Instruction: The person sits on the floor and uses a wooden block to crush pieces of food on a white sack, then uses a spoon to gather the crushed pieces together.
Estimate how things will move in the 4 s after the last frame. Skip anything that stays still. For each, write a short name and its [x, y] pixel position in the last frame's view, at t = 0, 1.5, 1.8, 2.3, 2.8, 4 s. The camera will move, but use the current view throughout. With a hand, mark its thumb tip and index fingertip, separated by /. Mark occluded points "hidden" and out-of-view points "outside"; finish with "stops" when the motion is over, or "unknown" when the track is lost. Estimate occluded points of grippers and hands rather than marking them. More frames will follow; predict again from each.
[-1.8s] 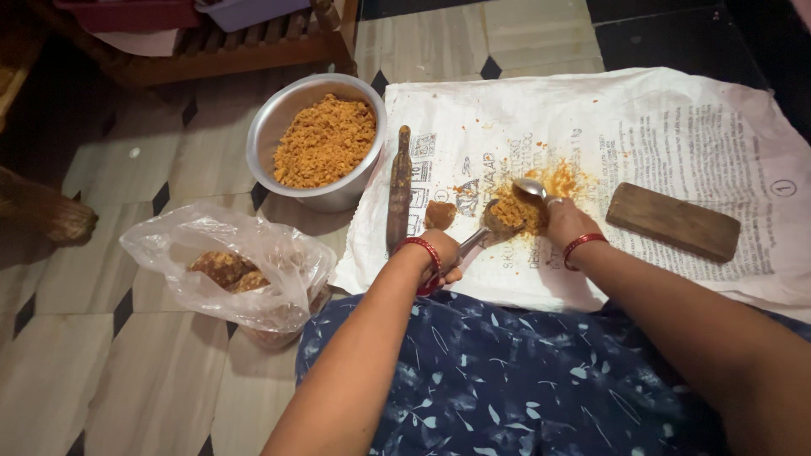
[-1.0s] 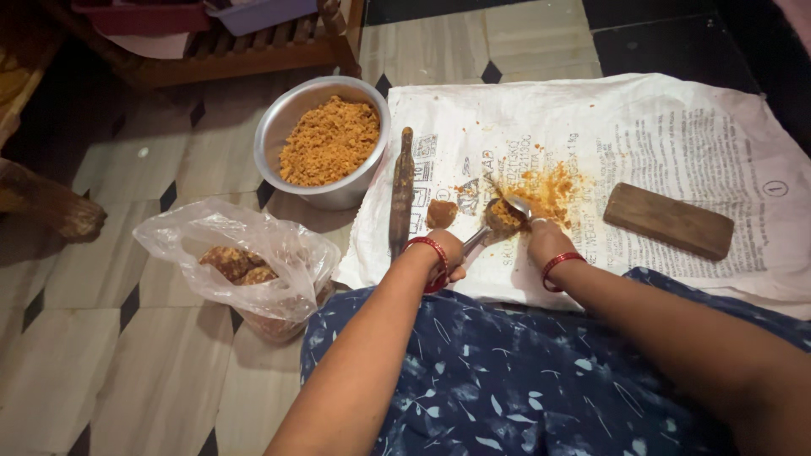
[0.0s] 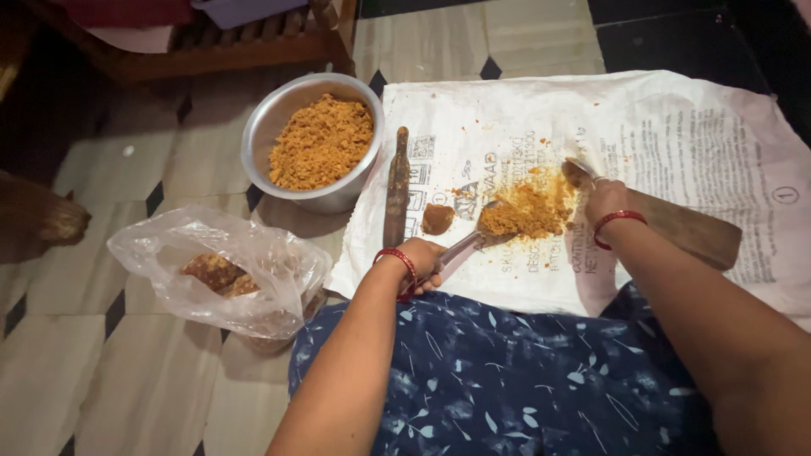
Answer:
large steel serving spoon: [478, 234] [488, 239] [486, 238] [487, 238] [487, 241] [314, 148]
small steel spoon: [588, 175] [553, 210] [540, 221] [555, 224] [545, 220] [583, 168]
left hand: [436, 264]/[448, 251] [443, 266]/[461, 255] [444, 267]/[461, 258] [444, 267]/[461, 259] [444, 269]/[461, 259] [320, 190]/[321, 176]
right hand: [590, 186]/[595, 190] [556, 236]/[559, 227] [539, 244]/[545, 239] [556, 242]/[559, 231] [547, 239]/[551, 227] [575, 202]/[587, 183]

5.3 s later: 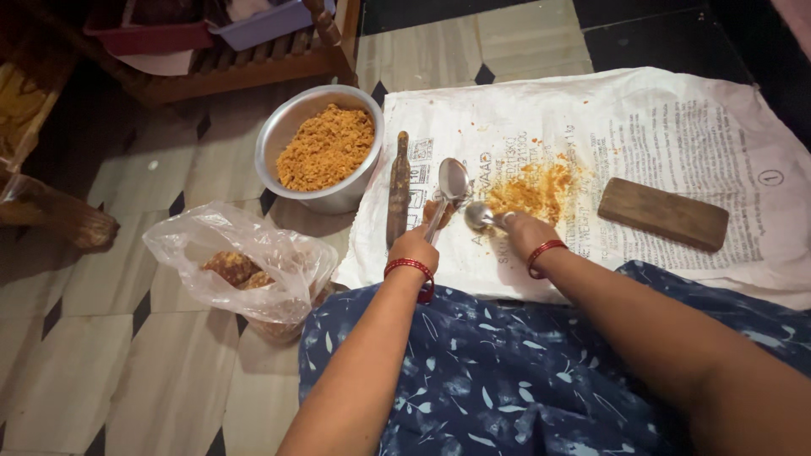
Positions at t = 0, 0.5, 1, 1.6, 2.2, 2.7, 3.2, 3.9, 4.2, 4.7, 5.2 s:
large steel serving spoon: [444, 200] [461, 211] [463, 222] [457, 224] [487, 231] stops
small steel spoon: [490, 218] [532, 210] [554, 210] [547, 209] [541, 189] [544, 193] [530, 206] [544, 196] [533, 199] [540, 195] [531, 195]
left hand: [424, 243]/[430, 227] [426, 244]/[434, 227] [421, 257]/[438, 243] [417, 259]/[434, 245] [449, 277]/[446, 271] [454, 278]/[447, 270] [454, 276]/[446, 271] [457, 272]/[449, 273] [453, 280]/[448, 271] [459, 272]/[452, 274] [455, 280]/[449, 273]
right hand: [514, 225]/[498, 219] [566, 215]/[546, 208] [590, 212]/[577, 209] [573, 212]/[566, 208] [568, 200]/[551, 189] [573, 194]/[561, 193] [561, 206]/[554, 204] [572, 206]/[565, 205] [563, 206]/[557, 207] [566, 202]/[562, 202] [556, 206]/[554, 206]

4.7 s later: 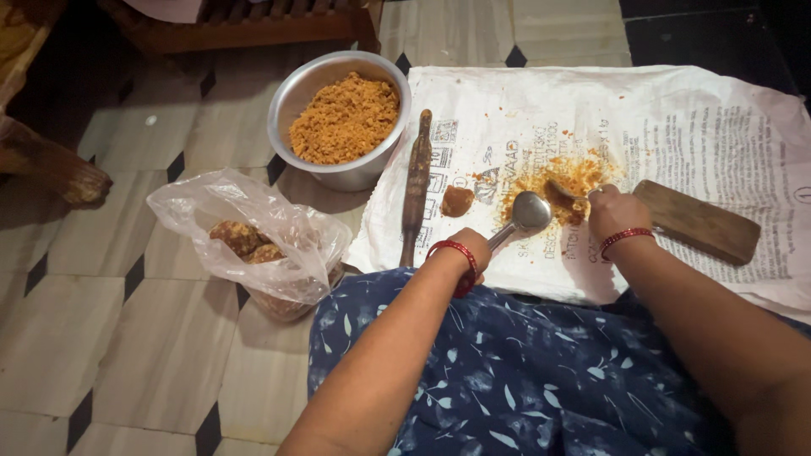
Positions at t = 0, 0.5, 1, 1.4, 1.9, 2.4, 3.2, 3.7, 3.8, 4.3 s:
small steel spoon: [573, 196] [564, 195] [581, 187] [573, 200] [572, 203] [590, 193] [594, 220] [555, 210] [570, 210] [560, 222]
right hand: [601, 207]/[595, 206] [590, 210]/[587, 210] [585, 218]/[592, 196] [574, 225]/[582, 210] [574, 231]/[575, 214] [597, 217]/[592, 203] [588, 240]/[592, 236] [550, 239]/[557, 227] [563, 237]/[570, 224] [554, 245]/[562, 234]

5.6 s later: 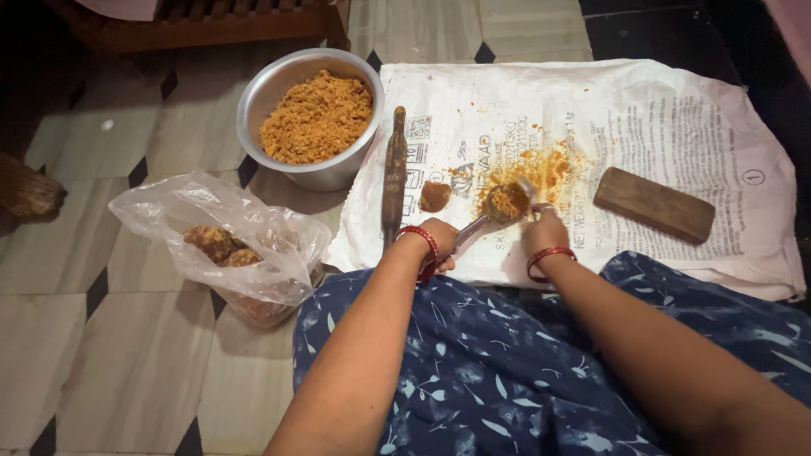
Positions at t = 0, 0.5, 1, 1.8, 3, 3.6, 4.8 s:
large steel serving spoon: [487, 217] [486, 217] [485, 219] [322, 122] [291, 140] [280, 163] [280, 163]
small steel spoon: [532, 200] [538, 202] [524, 211] [561, 147] [579, 142] [641, 141] [661, 160]
rectangular wooden block: [654, 205] [654, 205] [654, 205] [654, 205] [654, 205] [654, 205] [588, 210]
brown lump of jaggery: [435, 195] [435, 195] [435, 195] [435, 195] [435, 195] [435, 195] [478, 201]
left hand: [450, 248]/[464, 251] [449, 250]/[458, 255] [453, 249]/[464, 245] [318, 174]/[322, 165] [307, 181]/[300, 183] [426, 183]/[393, 161] [478, 212]/[468, 193]
right hand: [530, 225]/[535, 212] [533, 220]/[540, 212] [528, 232]/[529, 218] [555, 182]/[562, 161] [565, 180]/[573, 162] [654, 163]/[656, 145] [591, 222]/[571, 195]

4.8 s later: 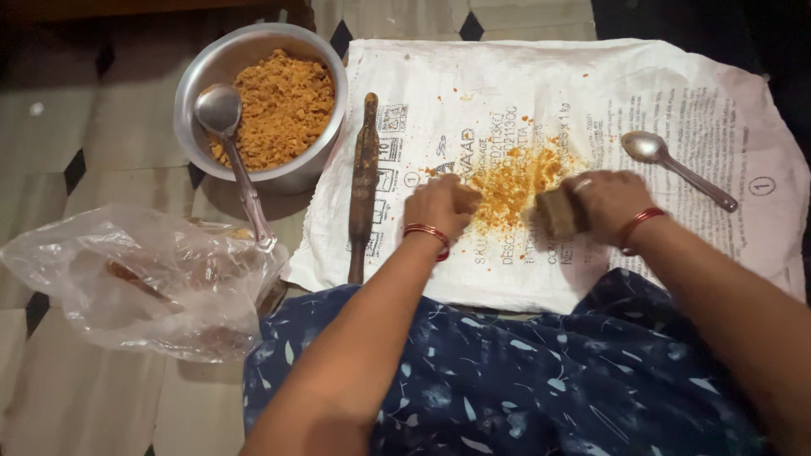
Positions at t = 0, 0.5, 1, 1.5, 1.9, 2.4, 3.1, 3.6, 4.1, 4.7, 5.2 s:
rectangular wooden block: [585, 210] [583, 218] [586, 214] [565, 159] [568, 167] [569, 168] [567, 136] [556, 137] [546, 150] [506, 191] [507, 186]
brown lump of jaggery: [466, 200] [476, 205] [478, 202] [485, 199] [483, 201] [478, 200] [481, 202] [480, 203] [481, 205] [473, 214] [473, 212]
left hand: [466, 213]/[455, 191] [474, 216]/[463, 181] [474, 213]/[466, 195] [480, 209]/[473, 180] [476, 214]/[476, 181] [475, 213]/[466, 188] [478, 201]/[471, 185] [475, 202]/[471, 186] [463, 203]/[464, 188] [458, 206]/[464, 202] [452, 212]/[459, 209]
right hand: [588, 225]/[568, 193] [569, 213]/[596, 218] [569, 200]/[585, 214] [549, 182]/[592, 165] [545, 189]/[576, 176] [543, 192]/[570, 182] [532, 165]/[556, 158] [507, 165]/[528, 150] [503, 169]/[528, 150] [488, 201]/[513, 177] [490, 203]/[509, 180]

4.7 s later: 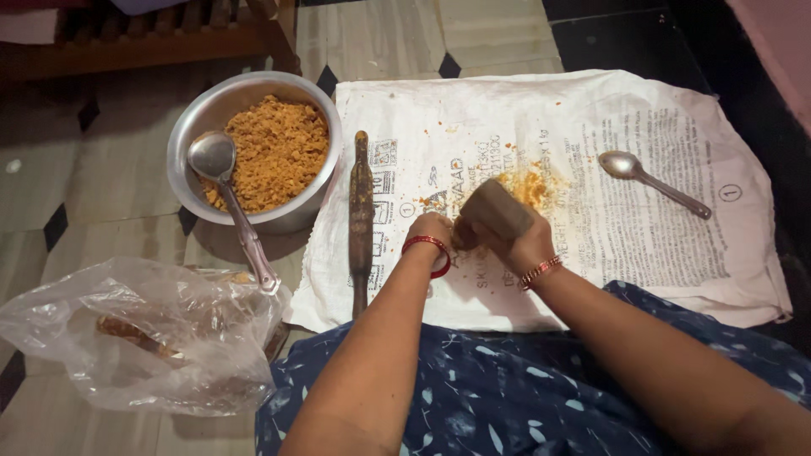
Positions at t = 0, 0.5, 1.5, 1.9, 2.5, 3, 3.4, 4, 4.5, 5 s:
rectangular wooden block: [492, 215] [493, 211] [489, 217] [489, 229] [495, 209] [483, 219] [489, 230] [547, 178] [540, 184] [525, 183]
brown lump of jaggery: [460, 237] [459, 235] [456, 237] [457, 238] [461, 240] [459, 238] [459, 239] [468, 231] [463, 214] [416, 202]
left hand: [445, 230]/[450, 226] [439, 236]/[445, 233] [444, 231]/[445, 233] [441, 232]/[447, 229] [443, 232]/[448, 232] [445, 232]/[448, 232] [443, 229]/[450, 224] [475, 253]/[454, 226] [475, 232]/[458, 222] [429, 212]/[405, 202]
right hand: [475, 225]/[497, 201] [477, 227]/[493, 204] [472, 228]/[487, 209] [486, 215]/[489, 209] [480, 225]/[495, 204] [492, 204]/[483, 197] [499, 204]/[497, 192] [519, 197]/[536, 193] [513, 204]/[533, 202] [509, 208]/[533, 204]

